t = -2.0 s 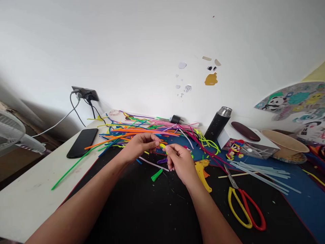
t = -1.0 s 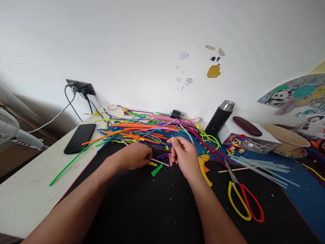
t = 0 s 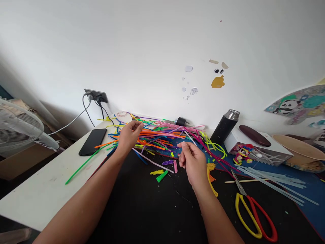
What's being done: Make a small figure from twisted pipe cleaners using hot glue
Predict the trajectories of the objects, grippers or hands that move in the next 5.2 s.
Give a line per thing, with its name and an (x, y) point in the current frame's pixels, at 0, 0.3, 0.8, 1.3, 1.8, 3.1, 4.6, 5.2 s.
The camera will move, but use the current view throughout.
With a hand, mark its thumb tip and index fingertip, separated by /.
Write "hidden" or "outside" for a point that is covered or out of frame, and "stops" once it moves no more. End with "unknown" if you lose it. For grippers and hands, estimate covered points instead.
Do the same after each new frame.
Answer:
lavender pipe cleaner: hidden hidden hidden hidden hidden (169, 132) (203, 143) (186, 144)
left hand: (144, 124)/(143, 127) (156, 139)/(153, 142) (147, 147)/(149, 145) (146, 134)/(144, 137) (152, 139)/(148, 143) (156, 132)/(155, 136) (161, 144)/(162, 147) (170, 143)/(170, 149)
right hand: (182, 141)/(178, 146) (180, 142)/(176, 147) (173, 146)/(170, 151) (171, 147)/(168, 152) (169, 149)/(167, 155) (163, 154)/(162, 160) (199, 136)/(191, 140) (183, 141)/(175, 143)

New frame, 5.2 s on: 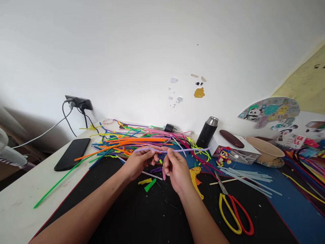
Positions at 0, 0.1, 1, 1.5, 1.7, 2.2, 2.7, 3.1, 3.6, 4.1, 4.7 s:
lavender pipe cleaner: (173, 150) (172, 151) (158, 146) (156, 143) (155, 144) (154, 144) (152, 158) (153, 171) (139, 168) (135, 171) hidden
left hand: (158, 151)/(158, 156) (156, 151)/(158, 148) (141, 136)/(141, 140) (135, 133)/(136, 135) (132, 131)/(135, 135) (132, 132)/(133, 136) (139, 135)/(140, 142) (150, 144)/(150, 151) (110, 123)/(114, 124) (117, 134)/(120, 132) (113, 128)/(115, 126)
right hand: (170, 147)/(162, 150) (170, 148)/(162, 150) (173, 146)/(169, 147) (177, 145)/(170, 148) (175, 145)/(169, 146) (174, 146)/(170, 146) (176, 145)/(170, 151) (171, 147)/(165, 153) (167, 149)/(163, 151) (170, 148)/(165, 147) (167, 147)/(169, 142)

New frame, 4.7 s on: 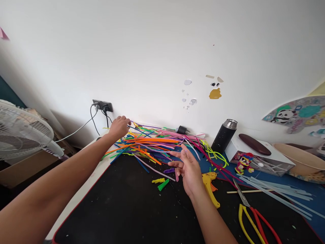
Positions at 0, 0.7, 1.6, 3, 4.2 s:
long yellow pipe cleaner: hidden hidden hidden (172, 142) (175, 152)
left hand: (130, 128)/(131, 127) (133, 135)/(135, 133) (137, 138)/(137, 138) (168, 147)/(162, 150) (161, 144)/(162, 146)
right hand: (181, 149)/(182, 144) (180, 149)/(176, 145) (177, 151)/(169, 151) (174, 152)/(166, 154) (181, 150)/(176, 149)

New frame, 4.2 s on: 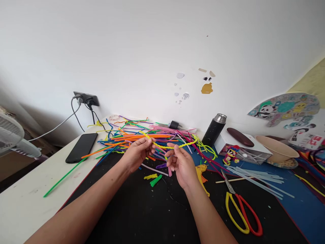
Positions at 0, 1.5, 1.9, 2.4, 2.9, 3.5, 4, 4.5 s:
long yellow pipe cleaner: (168, 147) (160, 153) (158, 152) (156, 146) stops
left hand: (153, 140)/(154, 142) (161, 149)/(162, 151) (161, 148)/(159, 151) (158, 144)/(157, 145) (157, 143)/(155, 143) (156, 143)/(154, 143) (151, 139)/(152, 144) (146, 134)/(148, 139)
right hand: (173, 145)/(168, 145) (162, 151)/(160, 162) (163, 150)/(159, 161) (167, 147)/(161, 158) (165, 149)/(158, 161) (164, 151)/(159, 160) (161, 154)/(159, 164) (165, 150)/(164, 162)

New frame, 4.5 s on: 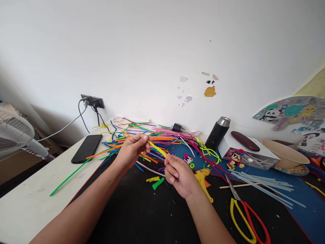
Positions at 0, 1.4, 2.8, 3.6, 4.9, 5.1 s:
long yellow pipe cleaner: (157, 148) (161, 149) (172, 153) (171, 155) stops
left hand: (149, 137)/(151, 141) (151, 138)/(150, 143) (165, 154)/(165, 153) (163, 157)/(158, 165) (169, 156)/(169, 171) (168, 157)/(168, 169)
right hand: (168, 153)/(166, 165) (173, 149)/(170, 162) (169, 150)/(168, 168) (167, 152)/(168, 170) stops

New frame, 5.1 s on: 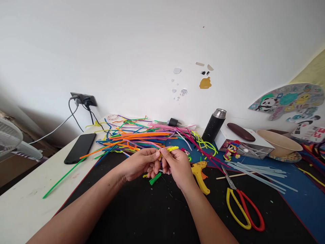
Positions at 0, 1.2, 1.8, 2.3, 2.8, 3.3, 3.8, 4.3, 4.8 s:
long yellow pipe cleaner: (168, 150) (166, 148) (160, 146) (161, 148) (158, 150) (156, 153) (151, 162) (158, 150) (158, 152)
left hand: (163, 152)/(163, 164) (160, 149)/(159, 147) (153, 141)/(154, 143) (156, 143)/(154, 149) (158, 145)/(157, 146) (159, 151)/(161, 151) (156, 158)/(156, 159) (160, 148)/(154, 151) (160, 149)/(152, 151)
right hand: (161, 147)/(163, 165) (164, 145)/(164, 157) (161, 148)/(159, 148) (160, 148)/(158, 148) (159, 150)/(159, 158) (154, 154)/(155, 162) (149, 162)/(152, 170) (159, 149)/(157, 158) (161, 149)/(159, 161)

